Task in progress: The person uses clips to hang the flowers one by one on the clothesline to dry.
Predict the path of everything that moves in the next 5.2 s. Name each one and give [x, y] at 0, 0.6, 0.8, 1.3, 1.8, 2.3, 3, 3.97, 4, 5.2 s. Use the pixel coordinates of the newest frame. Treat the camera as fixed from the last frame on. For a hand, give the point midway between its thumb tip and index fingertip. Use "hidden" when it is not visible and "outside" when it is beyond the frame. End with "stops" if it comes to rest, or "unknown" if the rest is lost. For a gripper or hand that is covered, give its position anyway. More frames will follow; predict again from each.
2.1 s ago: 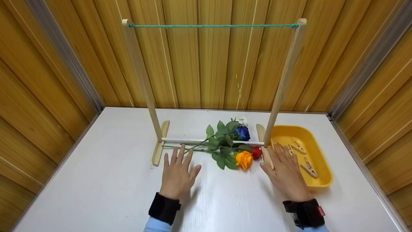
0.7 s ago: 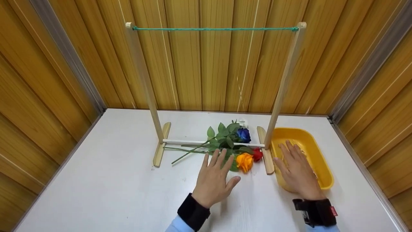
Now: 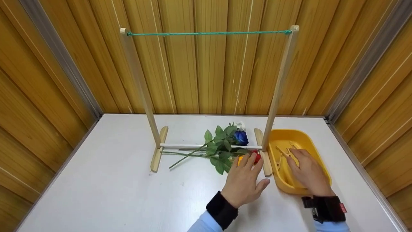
beige clothespin: [279, 162] [279, 162] [279, 162] [278, 162] [282, 157] [273, 144] [251, 160] [245, 159] [246, 159] [252, 160]
left hand: [270, 171] [279, 171] [278, 170] [279, 171] [275, 168] [264, 164] [252, 163] [247, 166] [247, 166] [206, 154]
right hand: [292, 155] [283, 161] [282, 163] [281, 166] [284, 157] [274, 148] [254, 160] [249, 159] [249, 160] [252, 160]

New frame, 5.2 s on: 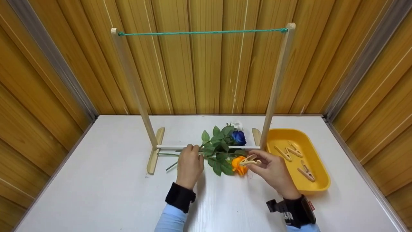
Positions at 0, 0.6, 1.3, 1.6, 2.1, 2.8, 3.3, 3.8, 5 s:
white rose with leafy stem: [210, 141] [211, 141] [210, 140] [211, 134] [212, 126] [220, 138] [220, 157] [220, 171] [219, 177]
beige clothespin: [250, 161] [253, 159] [254, 160] [254, 159] [256, 158] [273, 152] [274, 151] [271, 152] [261, 157]
left hand: [204, 156] [188, 159] [186, 161] [187, 157] [187, 150] [187, 154] [187, 165] [184, 174] [188, 179]
right hand: [250, 161] [254, 159] [254, 160] [254, 159] [257, 158] [274, 152] [274, 151] [271, 152] [263, 157]

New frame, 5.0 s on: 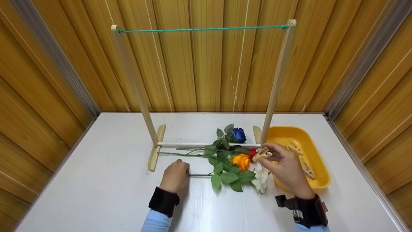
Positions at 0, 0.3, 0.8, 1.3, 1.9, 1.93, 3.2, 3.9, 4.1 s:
white rose with leafy stem: [220, 175] [219, 174] [219, 174] [219, 175] [220, 175] [220, 175] [223, 154] [240, 143] [242, 137]
beige clothespin: [261, 155] [260, 155] [258, 155] [257, 156] [257, 155] [257, 155] [261, 155] [274, 120] [278, 107]
left hand: [188, 176] [196, 175] [204, 176] [206, 178] [205, 177] [205, 176] [219, 150] [243, 132] [248, 126]
right hand: [263, 155] [261, 155] [258, 156] [257, 156] [257, 156] [257, 156] [262, 154] [275, 120] [279, 109]

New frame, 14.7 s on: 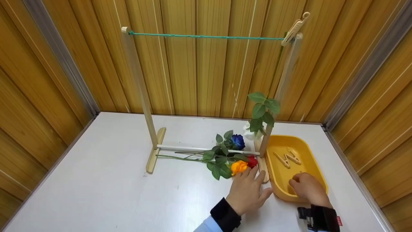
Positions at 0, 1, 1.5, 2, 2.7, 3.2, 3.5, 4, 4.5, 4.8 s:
pinkish-tan clothespin: hidden [267, 165] [258, 161] [258, 161] [260, 160] [263, 160] stops
left hand: [272, 182] [267, 171] [262, 172] [260, 171] [260, 170] [230, 164] [216, 161] [213, 167] [211, 171] [212, 174]
right hand: [294, 183] [270, 162] [263, 161] [261, 164] [261, 164] [263, 164] [265, 163] stops

